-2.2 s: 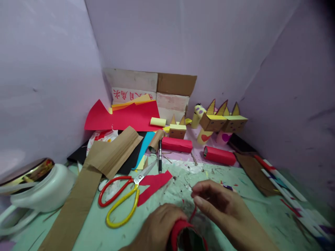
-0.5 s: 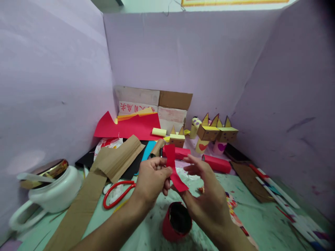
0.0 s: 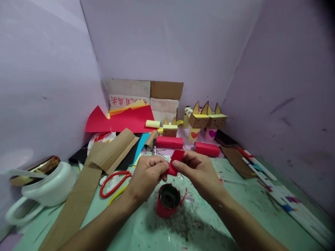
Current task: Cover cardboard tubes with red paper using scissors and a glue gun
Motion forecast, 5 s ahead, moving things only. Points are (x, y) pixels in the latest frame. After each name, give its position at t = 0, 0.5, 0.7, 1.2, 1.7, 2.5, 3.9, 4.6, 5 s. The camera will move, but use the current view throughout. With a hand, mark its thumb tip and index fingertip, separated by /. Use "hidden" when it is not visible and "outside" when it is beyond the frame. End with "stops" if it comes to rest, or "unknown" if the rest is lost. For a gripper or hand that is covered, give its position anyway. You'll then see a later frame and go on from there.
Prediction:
red paper-covered cardboard tube: (168, 201) (168, 201) (168, 201) (172, 187) (165, 191) (165, 186) stops
long red paper strip: (175, 162) (176, 161) (190, 160) (199, 182) (176, 197) (170, 210) (181, 214) (192, 212) (169, 221)
short red paper strip: (149, 172) (149, 172) (149, 172) (149, 172) (149, 172) (149, 172) (149, 172) (149, 173) (140, 160)
left hand: (169, 165)/(169, 177) (172, 168)/(168, 176) (179, 205)/(172, 168) (161, 193)/(170, 182) (169, 211)/(168, 176) (167, 200)/(165, 174) (155, 186)/(151, 168) (146, 180)/(148, 173) (141, 160)/(138, 170)
right hand: (170, 161)/(174, 164) (176, 155)/(182, 164) (189, 155)/(191, 162) (195, 173)/(197, 181) (175, 192)/(175, 195) (174, 194)/(175, 200) (182, 185)/(184, 190) (187, 184)/(191, 189) (169, 206)/(174, 207)

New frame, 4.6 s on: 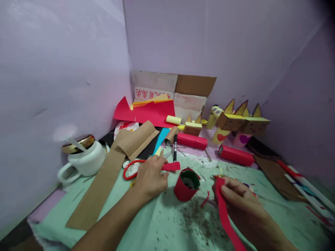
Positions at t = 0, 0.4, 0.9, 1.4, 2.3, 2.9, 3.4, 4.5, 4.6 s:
red paper-covered cardboard tube: (186, 185) (186, 185) (186, 185) (186, 185) (192, 178) (186, 190) (186, 190) (183, 187) (183, 187)
long red paper strip: (225, 217) (190, 218) (198, 226) stops
short red paper strip: (170, 167) (164, 152) (188, 181) (211, 169) (221, 146) (214, 171) (211, 166) (207, 171) (208, 172)
left hand: (166, 172)/(169, 166) (164, 151)/(161, 160) (195, 178)/(188, 197) (175, 157)/(176, 158) (195, 181)/(187, 163) (188, 177)/(195, 177) (186, 177)/(195, 178) (180, 173)/(193, 174) (181, 174)/(194, 174)
right hand: (218, 186)/(220, 192) (191, 203)/(194, 205) (209, 204)/(199, 191) (232, 173)/(231, 173) (244, 157)/(242, 143) (231, 163)/(226, 169) (230, 163)/(228, 164) (226, 168)/(222, 169) (226, 170)/(221, 171)

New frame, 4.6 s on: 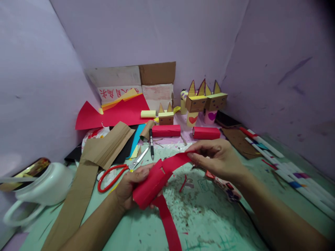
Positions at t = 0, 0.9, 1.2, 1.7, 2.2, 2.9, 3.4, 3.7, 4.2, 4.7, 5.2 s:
red paper-covered cardboard tube: (152, 185) (154, 185) (154, 184) (154, 186) (154, 186) (147, 176) (148, 168) stops
short red paper strip: (176, 161) (182, 162) (182, 160) (183, 162) (181, 160) (175, 165) (157, 178) (155, 177) (160, 171) (163, 168) (162, 175)
left hand: (148, 172)/(166, 166) (156, 175)/(165, 166) (157, 175)/(165, 164) (158, 176)/(166, 165) (158, 175)/(166, 167) (152, 167)/(150, 159) (164, 177)/(160, 177) (161, 172)/(156, 174) (158, 173)/(155, 187) (159, 180)/(153, 190) (162, 180)/(160, 193)
right hand: (188, 154)/(186, 156) (194, 157)/(194, 158) (193, 155)/(192, 156) (193, 156)/(194, 156) (189, 154)/(191, 154) (182, 155)/(184, 157) (162, 176)/(159, 159) (161, 185)/(157, 166) (159, 177)/(159, 173) (159, 176)/(162, 180) (160, 178)/(165, 176)

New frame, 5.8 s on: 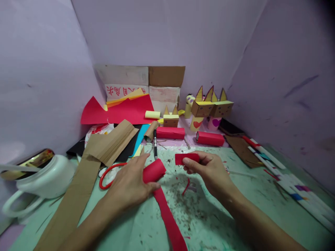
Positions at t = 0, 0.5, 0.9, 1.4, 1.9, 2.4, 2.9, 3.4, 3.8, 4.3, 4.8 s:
red paper-covered cardboard tube: (153, 172) (159, 176) (159, 173) (158, 173) (159, 175) (162, 182) (161, 193) (159, 194) (160, 188) (159, 193) (158, 193)
short red paper strip: (186, 159) (185, 161) (186, 166) (186, 167) (183, 168) (181, 171) (185, 179) (182, 182) (183, 178) (183, 184) (181, 188)
left hand: (157, 182)/(150, 155) (167, 185)/(165, 170) (169, 184)/(161, 163) (167, 182)/(159, 161) (168, 186)/(160, 163) (170, 194)/(169, 176) (167, 192)/(169, 178) (168, 190)/(170, 183) (170, 182)/(168, 179) (170, 189)/(170, 185) (168, 185)/(169, 184)
right hand: (181, 159)/(184, 165) (183, 162)/(187, 167) (186, 170)/(189, 171) (186, 171)/(189, 172) (182, 171)/(180, 172) (179, 172)/(179, 175) (176, 188)/(176, 171) (174, 193)/(177, 175) (174, 187)/(174, 175) (181, 195)/(174, 183) (177, 199)/(171, 182)

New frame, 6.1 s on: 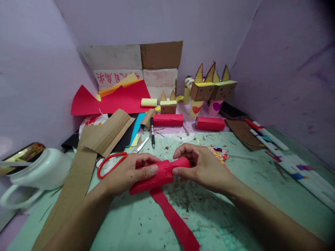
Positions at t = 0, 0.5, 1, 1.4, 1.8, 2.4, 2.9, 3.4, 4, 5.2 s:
red paper-covered cardboard tube: (152, 176) (153, 175) (152, 181) (153, 180) (152, 180) (151, 180) (151, 175) (153, 175) (154, 173) (154, 166)
short red paper strip: (179, 165) (180, 166) (180, 172) (180, 171) (180, 169) (177, 173) (177, 167) (179, 173) (181, 169) (178, 159)
left hand: (160, 170)/(163, 167) (162, 170)/(163, 165) (162, 174)/(165, 171) (162, 176)/(165, 171) (162, 176)/(166, 172) (162, 174)/(164, 169) (160, 165)/(161, 166) (161, 170)/(162, 167) (161, 168)/(163, 165) (161, 161)/(161, 157)
right hand: (174, 173)/(175, 161) (173, 171)/(174, 163) (172, 178)/(171, 171) (170, 177)/(174, 167) (170, 175)/(172, 166) (167, 182)/(170, 165) (171, 171)/(174, 155) (177, 174)/(173, 153) (177, 170)/(173, 151) (173, 167)/(179, 163)

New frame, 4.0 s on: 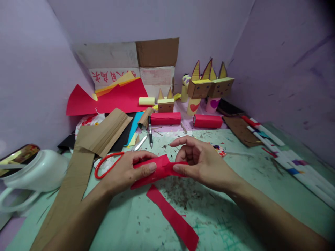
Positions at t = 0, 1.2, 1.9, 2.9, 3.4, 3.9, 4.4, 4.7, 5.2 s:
red paper-covered cardboard tube: (151, 172) (151, 165) (150, 165) (152, 165) (153, 167) (157, 173) (155, 172) (156, 173) (151, 158)
short red paper strip: (178, 167) (175, 157) (175, 155) (175, 158) (178, 159) (182, 167) (180, 165) (181, 168) (171, 149)
left hand: (158, 166)/(160, 164) (158, 160)/(158, 156) (157, 159)/(158, 155) (159, 160)/(159, 156) (160, 162)/(159, 158) (163, 170)/(163, 167) (161, 167)/(163, 163) (163, 172)/(166, 166) (154, 160)/(154, 144)
right hand: (174, 168)/(170, 149) (170, 166)/(176, 161) (172, 159)/(176, 156) (174, 159)/(177, 161) (172, 163)/(175, 162) (172, 177)/(177, 175) (174, 171)/(175, 175) (173, 176)/(176, 175) (175, 156)/(173, 138)

